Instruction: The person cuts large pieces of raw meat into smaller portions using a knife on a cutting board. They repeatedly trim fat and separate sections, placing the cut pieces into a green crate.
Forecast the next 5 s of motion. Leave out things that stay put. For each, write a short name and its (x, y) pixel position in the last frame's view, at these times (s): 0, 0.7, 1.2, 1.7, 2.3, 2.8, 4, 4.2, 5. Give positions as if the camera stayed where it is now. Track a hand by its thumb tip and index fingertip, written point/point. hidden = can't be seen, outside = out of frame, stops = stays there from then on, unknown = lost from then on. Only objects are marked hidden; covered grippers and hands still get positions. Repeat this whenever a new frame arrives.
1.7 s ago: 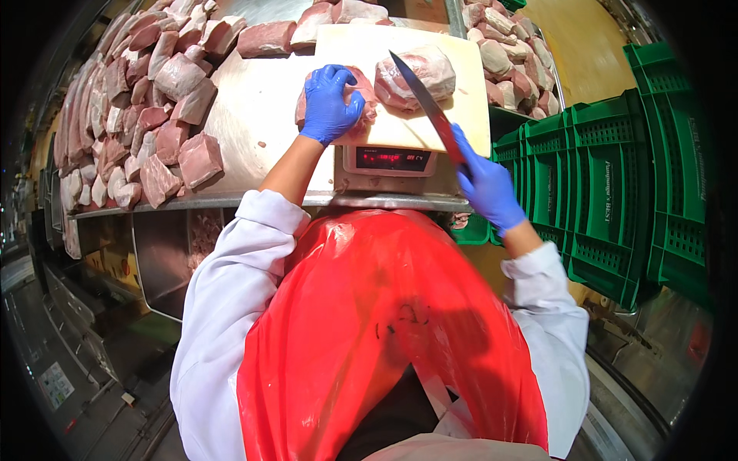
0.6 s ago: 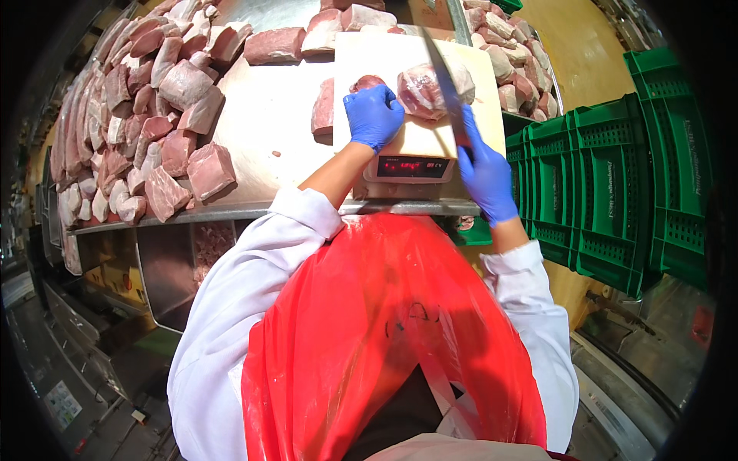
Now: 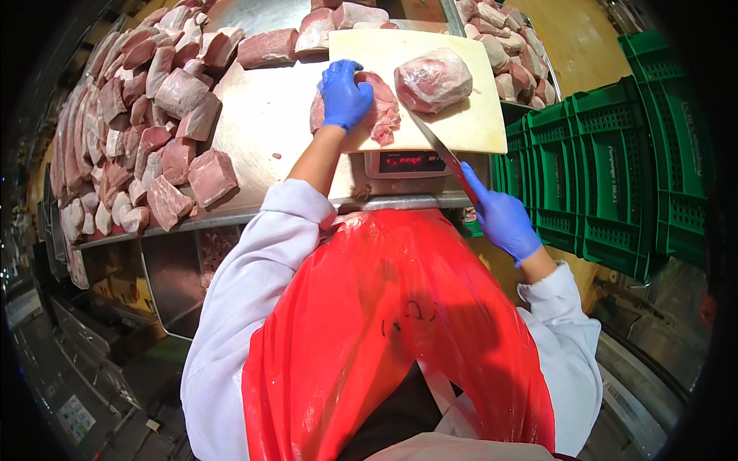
large butcher knife: (450, 160) (522, 227) (551, 218) (487, 143) (420, 108) (469, 149) (425, 62) (422, 51) (474, 148)
broad ragged pork slice: (378, 107) (345, 85) (547, 138) hidden hidden hidden hidden hidden hidden
small pork trimming: hidden hidden hidden hidden (395, 83) (401, 82) (405, 87) (401, 82) (354, 45)
left hand: (367, 84)/(363, 78) (350, 63)/(353, 65) (540, 120)/(537, 121) (404, 122)/(405, 112) (334, 84)/(339, 77) (408, 95)/(402, 94) (400, 79)/(399, 79) (401, 82)/(400, 82) (364, 41)/(369, 35)
right hand: (481, 206)/(467, 163) (515, 250)/(537, 223) (543, 233)/(564, 213) (480, 170)/(500, 138) (430, 154)/(433, 110) (456, 190)/(482, 153) (415, 86)/(446, 53) (405, 75)/(438, 46) (461, 183)/(498, 145)

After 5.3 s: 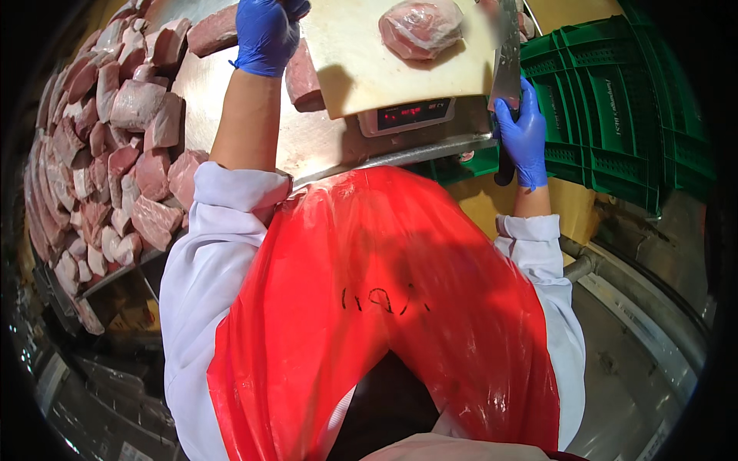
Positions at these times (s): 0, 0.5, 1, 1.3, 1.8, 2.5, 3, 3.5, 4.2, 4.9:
large butcher knife: (506, 75) (403, 25) (496, 59) (476, 17) (454, 47) (417, 52) (514, 64) (568, 135) (534, 95) (464, 95)
narrow pork trimming: hidden hidden hidden hidden (412, 56) (408, 64) (454, 71) (471, 94) hidden hidden
left hand: outside (268, 39)/(283, 49) (337, 68)/(332, 69) (419, 57)/(414, 49) (408, 67)/(406, 66) (401, 74)/(400, 75) (394, 31)/(391, 25) (460, 88)/(452, 85) (461, 148)/(463, 121) (366, 84)/(354, 74)
right hand: (495, 101)/(517, 70) (443, 45)/(422, 21) (528, 69)/(509, 50) (489, 44)/(485, 11) (494, 47)/(463, 42) (470, 45)/(435, 45) (538, 96)/(530, 65) (561, 158)/(576, 133) (525, 123)/(532, 105) (505, 132)/(480, 96)

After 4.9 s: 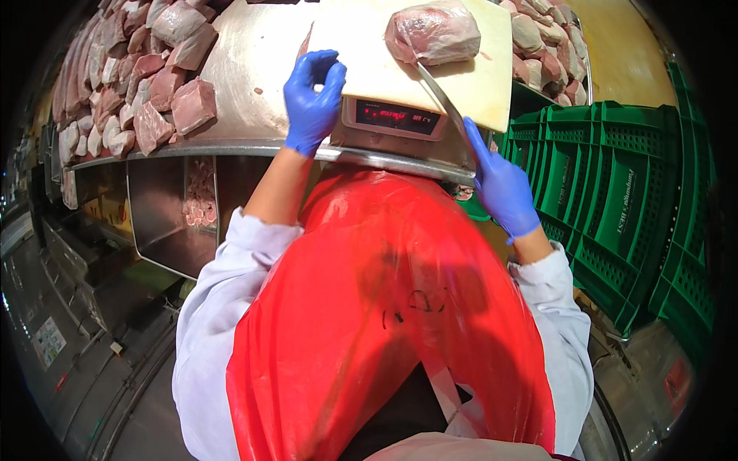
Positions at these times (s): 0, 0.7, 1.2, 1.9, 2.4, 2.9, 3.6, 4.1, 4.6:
large butcher knife: (454, 116) (401, 40) (437, 56) (430, 137) (404, 19) (404, 17) (477, 191) (534, 211) (529, 158)
thin pink pork strip: hidden (391, 48) (377, 49) (403, 44) (405, 46) (401, 49) (353, 60) (538, 93) hidden
left hand: (345, 68)/(340, 55) (380, 46)/(374, 50) (352, 44)/(345, 37) (405, 27)/(396, 23) (400, 33)/(398, 33) (393, 37)/(394, 34) (396, 92)/(397, 77) (558, 76)/(549, 74) (415, 62)/(387, 62)
right hand: (486, 172)/(468, 122) (436, 101)/(417, 51) (445, 119)/(455, 64) (416, 186)/(445, 135) (395, 71)/(414, 25) (397, 63)/(419, 22) (463, 231)/(492, 196) (511, 235)/(546, 218) (513, 196)/(543, 168)

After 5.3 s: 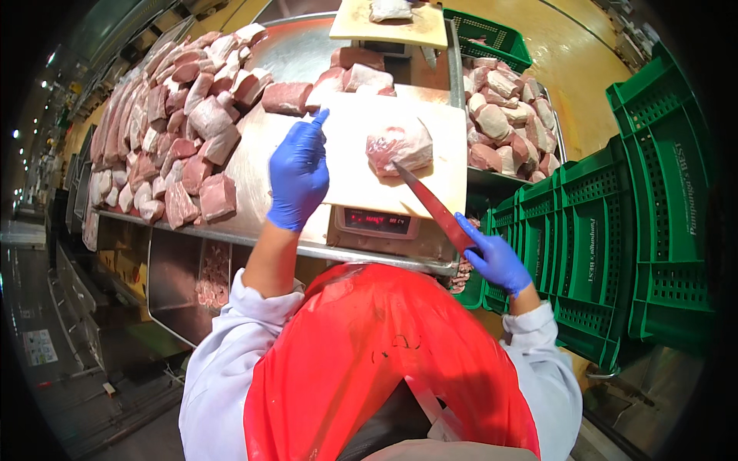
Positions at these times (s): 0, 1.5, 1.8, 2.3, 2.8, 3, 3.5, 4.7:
large butcher knife: (443, 217) (468, 203) (393, 149) (423, 210) (433, 181) (384, 156) (413, 204) (434, 265)
small pink pork slice: hidden hidden hidden (372, 167) (370, 160) (370, 161) (362, 171) (361, 186)
left hand: (325, 142)/(333, 117) (369, 147)/(346, 116) (316, 145)/(306, 135) (313, 157)/(305, 150) (376, 168)/(370, 171) (370, 169)/(367, 173) (335, 172)/(334, 176) (363, 195)/(365, 178)
right hand: (468, 254)/(458, 215) (462, 234)/(473, 209) (411, 184)/(406, 147) (447, 248)/(436, 215) (436, 215)/(446, 178) (403, 193)/(399, 156) (431, 247)/(425, 209) (447, 305)/(447, 265)

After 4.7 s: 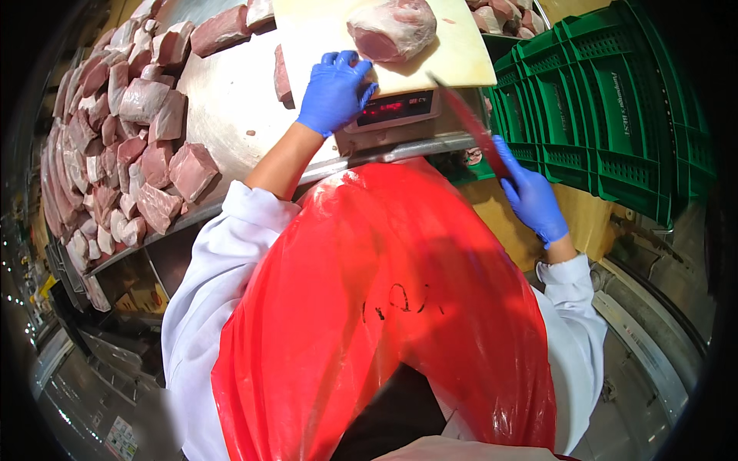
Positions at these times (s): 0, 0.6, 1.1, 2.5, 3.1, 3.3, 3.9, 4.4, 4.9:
large butcher knife: (482, 138) (563, 164) (461, 78) (417, 31) (403, 110) (376, 5) (394, 80) (455, 115) (530, 127)
small pink pork slice: (362, 76) (545, 72) hidden hidden hidden hidden hidden hidden hidden
thin oval pork slice: hidden hidden hidden (417, 60) (430, 71) (433, 72) (421, 68) (362, 57) (490, 102)
left hand: (368, 86)/(362, 66) (526, 31)/(514, 13) (272, 8)/(274, 1) (364, 31)/(358, 31) (338, 39)/(336, 40) (342, 44)/(339, 44) (327, 49)/(322, 49) (297, 50)/(293, 52) unknown
right hand: (508, 179)/(500, 134) (546, 185)/(573, 167) (466, 114)/(486, 72) (417, 68)/(434, 22) (412, 165)/(420, 109) (378, 28)/outside (430, 147)/(405, 86) (505, 171)/(468, 124) (530, 167)/(544, 131)

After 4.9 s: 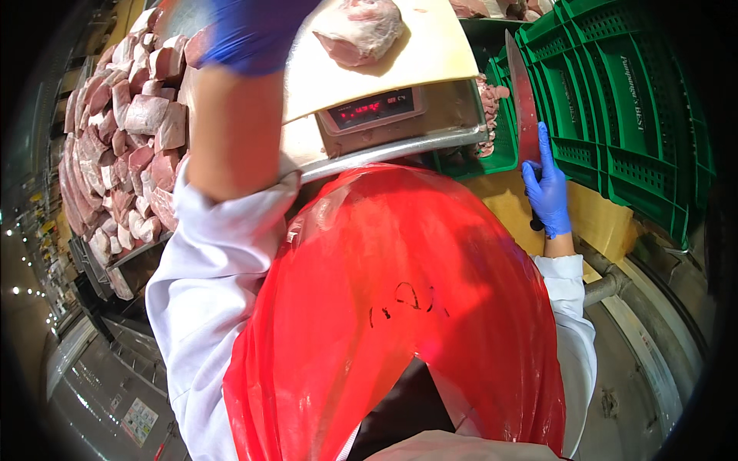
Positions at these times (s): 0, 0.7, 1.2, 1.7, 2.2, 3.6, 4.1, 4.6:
large butcher knife: (527, 121) (533, 175) (533, 171) (534, 147) (537, 84) (545, 134) (408, 14) (341, 39)
rounded fatty pork chunk: (359, 30) (333, 19) outside hidden hidden hidden hidden hidden
squarish pork loin block: hidden hidden hidden hidden (192, 179) (346, 14) (354, 24) (351, 23)
right hand: (528, 166)/(543, 125) (530, 203)/(544, 173) (528, 197)/(545, 170) (529, 181)/(544, 155) (524, 105)/(547, 74) (527, 164)/(555, 136) (401, 22)/(402, 2) (363, 61)/(337, 19)

